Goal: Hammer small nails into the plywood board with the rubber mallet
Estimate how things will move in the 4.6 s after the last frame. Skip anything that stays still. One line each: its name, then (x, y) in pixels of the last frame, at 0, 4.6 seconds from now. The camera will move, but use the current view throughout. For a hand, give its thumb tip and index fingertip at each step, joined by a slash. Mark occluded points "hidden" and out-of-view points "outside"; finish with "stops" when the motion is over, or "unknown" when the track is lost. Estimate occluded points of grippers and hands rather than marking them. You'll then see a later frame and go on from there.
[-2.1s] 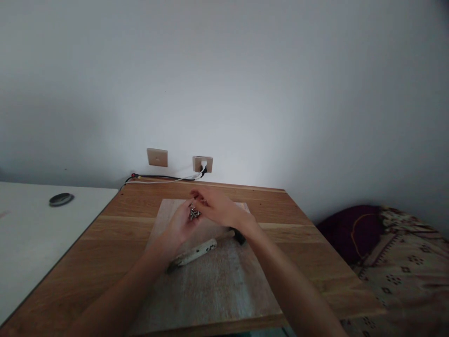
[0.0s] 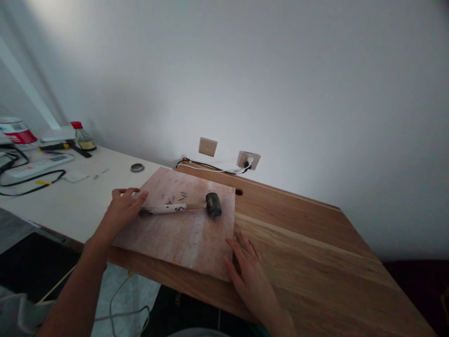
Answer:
plywood board: (185, 215) (244, 233)
left hand: (145, 193)/(141, 192) (222, 248)/(224, 237)
right hand: (227, 258)/(224, 240) (292, 276)/(276, 270)

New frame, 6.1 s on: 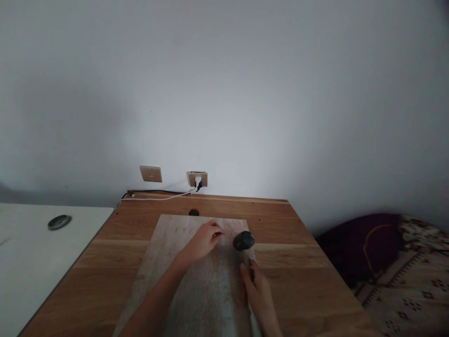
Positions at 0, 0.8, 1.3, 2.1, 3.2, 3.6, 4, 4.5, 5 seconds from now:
rubber mallet with white handle: (248, 266) (250, 268) (250, 265) (245, 257) hidden (233, 253) (230, 255) stops
small metal nail: (222, 234) (234, 234) (233, 232) hidden (224, 231) (221, 227) stops
left hand: (221, 236)/(225, 239) (228, 234)/(235, 233) (229, 234)/(235, 231) (209, 241)/(216, 236) (221, 234)/(225, 234) (218, 236)/(226, 225) stops
right hand: (241, 262)/(240, 268) (245, 260)/(241, 260) (246, 256)/(242, 265) (240, 248)/(239, 259) unknown

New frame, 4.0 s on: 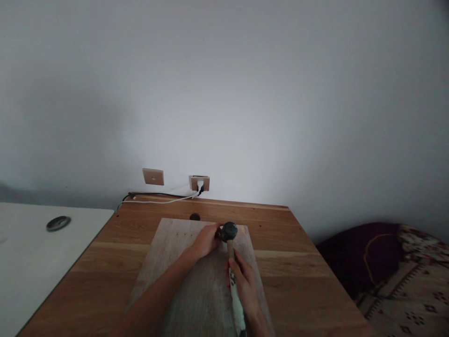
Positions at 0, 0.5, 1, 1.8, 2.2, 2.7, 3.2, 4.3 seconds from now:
small metal nail: hidden hidden hidden (197, 257) (213, 231) (217, 232) stops
left hand: (217, 241)/(227, 229) (217, 239)/(226, 231) (218, 241)/(226, 230) (184, 270)/(191, 268) (207, 238)/(215, 236) (210, 236)/(217, 239) (214, 236)/(219, 234) (211, 240)/(217, 237)
right hand: (230, 257)/(225, 251) (229, 259)/(224, 252) (231, 257)/(225, 252) (230, 257)/(227, 268) (230, 257)/(227, 268) (231, 257)/(225, 264) (232, 257)/(226, 260) unknown

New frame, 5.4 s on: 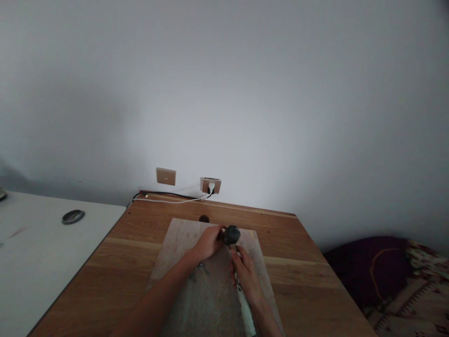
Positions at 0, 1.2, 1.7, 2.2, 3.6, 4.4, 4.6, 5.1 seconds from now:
rubber mallet with white handle: (236, 265) (236, 265) (236, 265) (236, 255) (238, 253) stops
small metal nail: (222, 235) (223, 236) (222, 235) (221, 226) stops
left hand: (220, 243)/(229, 232) (219, 243)/(229, 232) (218, 242)/(230, 231) (219, 231)/(228, 222) stops
right hand: (230, 247)/(227, 252) (231, 246)/(229, 255) (231, 248)/(229, 253) (229, 236)/(229, 241) (235, 237)/(232, 245) (234, 237)/(230, 246) (233, 238)/(230, 246) (234, 238)/(230, 242)

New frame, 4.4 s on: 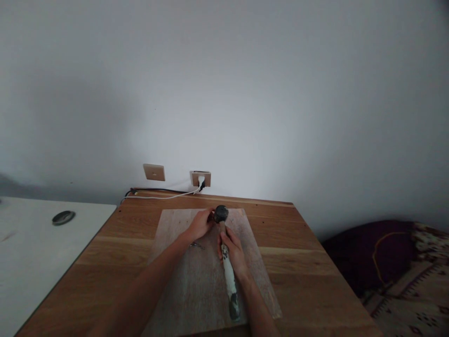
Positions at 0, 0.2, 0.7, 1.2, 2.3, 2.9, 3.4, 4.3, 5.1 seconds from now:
right hand: (220, 231)/(218, 239) (218, 232)/(218, 240) (220, 232)/(219, 236) (218, 233)/(218, 239) (218, 233)/(217, 240) (217, 233)/(217, 241) (217, 233)/(218, 240) (220, 231)/(218, 239) (231, 227)/(228, 232)

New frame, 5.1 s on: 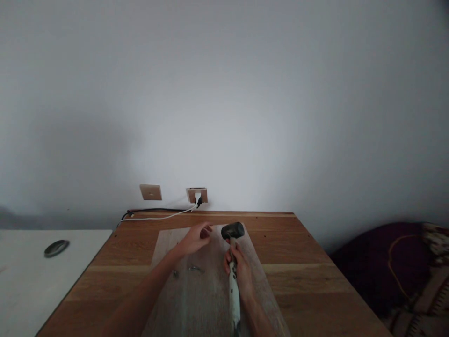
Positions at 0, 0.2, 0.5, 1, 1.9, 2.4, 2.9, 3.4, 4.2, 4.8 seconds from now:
rubber mallet with white handle: (233, 262) (235, 261) (234, 262) (234, 260) (235, 256) (234, 255) (234, 259) (232, 266) (217, 262) (214, 267)
small metal nail: hidden hidden hidden (194, 258) (202, 239) (204, 240) (208, 233) (208, 237) (204, 235) (203, 235)
left hand: (208, 239)/(213, 229) (189, 246)/(194, 244) (186, 272)/(192, 263) (190, 264)/(194, 262) (197, 244)/(199, 244) (200, 244)/(202, 243) (205, 238)/(206, 240) (208, 240)/(209, 241) (204, 242)/(210, 230) (204, 244)/(209, 230)

